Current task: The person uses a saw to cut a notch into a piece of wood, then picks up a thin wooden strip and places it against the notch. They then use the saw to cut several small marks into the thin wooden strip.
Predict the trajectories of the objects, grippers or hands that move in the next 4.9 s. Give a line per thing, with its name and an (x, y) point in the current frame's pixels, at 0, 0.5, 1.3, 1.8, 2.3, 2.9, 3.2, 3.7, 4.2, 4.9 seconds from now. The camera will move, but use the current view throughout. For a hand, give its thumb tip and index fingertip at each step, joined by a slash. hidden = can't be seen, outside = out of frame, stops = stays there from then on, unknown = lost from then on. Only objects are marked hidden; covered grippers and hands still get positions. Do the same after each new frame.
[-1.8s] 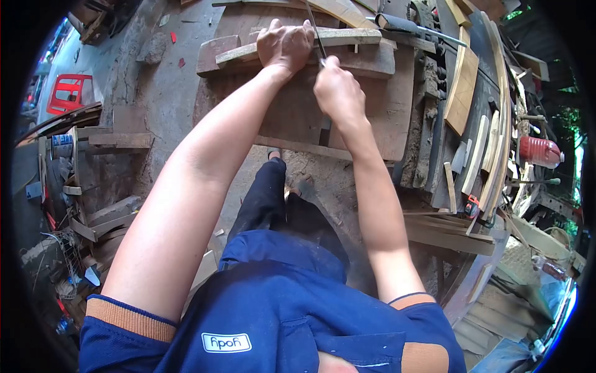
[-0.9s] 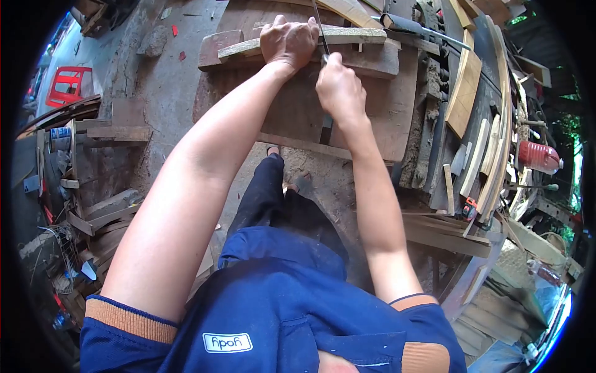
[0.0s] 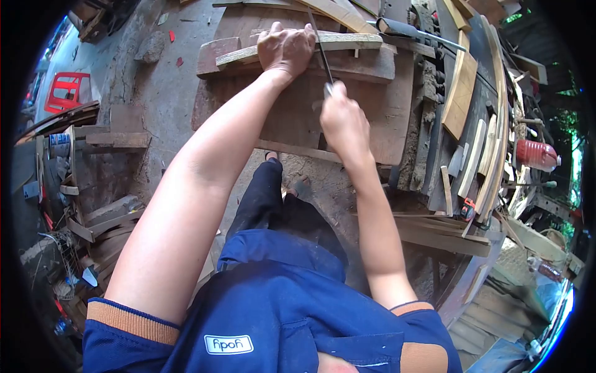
hand saw: (325, 63) (326, 73) (327, 72) (324, 61) (319, 43) (326, 69) (320, 46) (327, 71) (326, 65) (327, 70)
right hand: (333, 100)/(337, 100) (332, 106)/(336, 107) (333, 107)/(337, 108) (332, 94)/(336, 94) (327, 73)/(331, 72) (331, 107)/(336, 107) (327, 79)/(331, 79) (334, 109)/(337, 108) (333, 101)/(336, 101) (333, 108)/(338, 109)

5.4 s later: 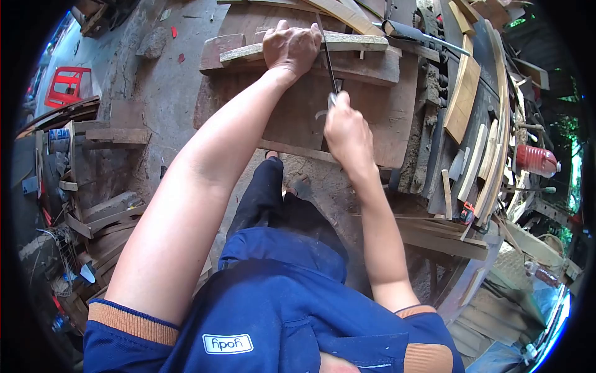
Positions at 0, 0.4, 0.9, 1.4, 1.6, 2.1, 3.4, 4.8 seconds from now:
hand saw: (331, 70) (331, 72) (326, 44) (325, 47) (331, 73) (328, 55) (325, 47) (332, 73)
right hand: (336, 108)/(339, 108) (338, 111)/(341, 109) (332, 75)/(337, 76) (332, 79)/(336, 79) (337, 111)/(341, 112) (336, 87)/(340, 86) (331, 75)/(335, 78) (338, 112)/(342, 111)

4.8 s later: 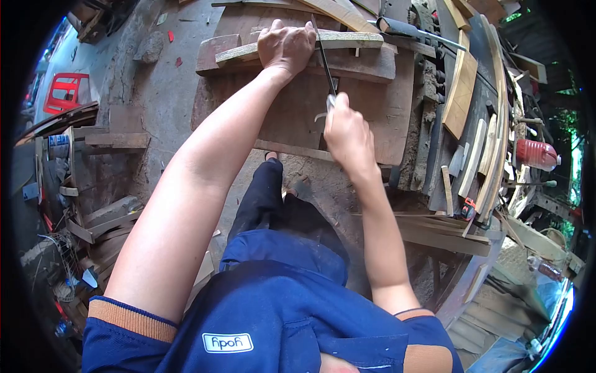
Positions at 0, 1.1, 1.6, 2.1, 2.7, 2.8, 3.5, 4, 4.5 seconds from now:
hand saw: (327, 71) (328, 70) (322, 44) (326, 51) (332, 73) (336, 69) (331, 64) (331, 67) (325, 44)
right hand: (334, 110)/(339, 109) (335, 106)/(342, 107) (323, 73)/(330, 73) (332, 82)/(337, 84) (338, 109)/(343, 111) (340, 105)/(348, 106) (339, 102)/(341, 103) (337, 104)/(340, 105) (333, 73)/(336, 74)

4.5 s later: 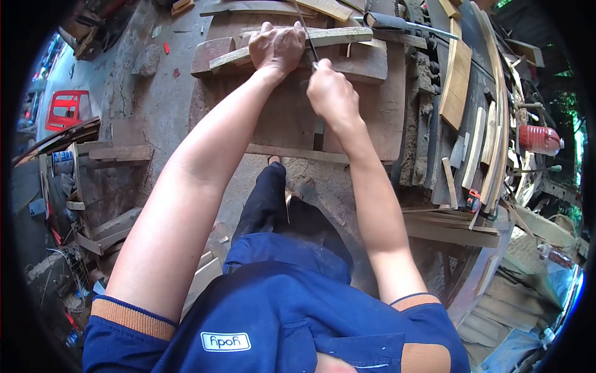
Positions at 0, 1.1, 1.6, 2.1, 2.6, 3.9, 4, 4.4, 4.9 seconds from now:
hand saw: (310, 45) (317, 69) (317, 65) (310, 43) (318, 60) (376, 22) (372, 22) (364, 33) (373, 54)
curved pale wooden strip: (292, 40) (290, 41) (288, 38) (291, 37) (291, 34) (299, 38) (298, 39) (293, 63) (318, 49)
left hand: (301, 24)/(288, 42) (298, 26)/(286, 44) (302, 22)/(289, 39) (301, 22)/(286, 40) (300, 16)/(285, 34) (270, 33)/(268, 29) (268, 44)/(262, 36) (267, 93)/(255, 52) (285, 69)/(288, 51)
right hand: (320, 73)/(324, 74) (326, 106)/(331, 107) (320, 99)/(326, 101) (318, 71)/(323, 72) (329, 95)/(334, 98) (374, 66)/(384, 64) (373, 68)/(381, 65) (373, 64)/(377, 63) (378, 104)/(382, 104)

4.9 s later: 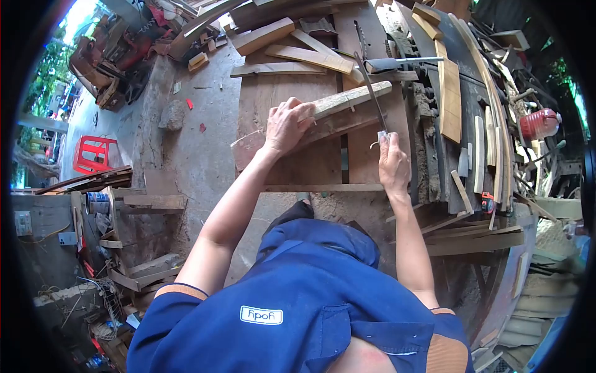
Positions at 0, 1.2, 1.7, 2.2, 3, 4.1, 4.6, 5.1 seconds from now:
hand saw: (374, 99) (315, 118) (314, 122) (305, 109) (308, 112) (322, 128) (309, 111) (319, 121)
left hand: (312, 122)/(311, 107) (300, 124)/(298, 115) (301, 103)/(294, 113) (299, 106)/(294, 113) (299, 104)/(293, 111) (295, 100)/(290, 108) (301, 101)/(293, 108) (297, 97)/(291, 109)
right hand: (385, 138)/(388, 137) (332, 151)/(339, 153) (329, 148)/(337, 152) (321, 133)/(325, 135) (322, 134)/(327, 136) (338, 155)/(344, 157) (324, 134)/(329, 138) (335, 147)/(341, 148)

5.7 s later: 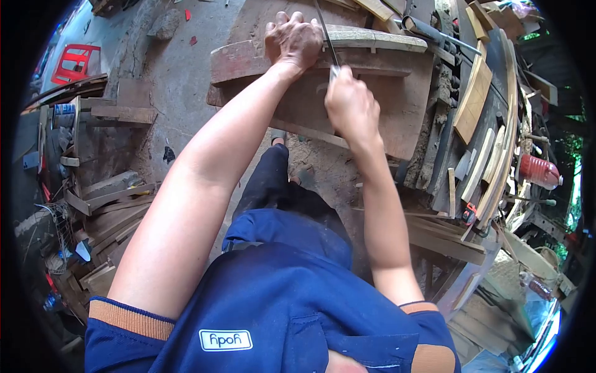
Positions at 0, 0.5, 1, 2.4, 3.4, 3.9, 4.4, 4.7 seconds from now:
hand saw: (330, 47) (326, 31) (333, 54) (325, 30) (333, 60) (328, 33) (330, 39) (327, 29)
right hand: (336, 79)/(342, 84) (335, 65)/(338, 68) (340, 90)/(343, 94) (332, 63)/(337, 67) (336, 98)/(341, 101) (336, 67)/(339, 71) (336, 71)/(340, 77) (335, 62)/(338, 66)

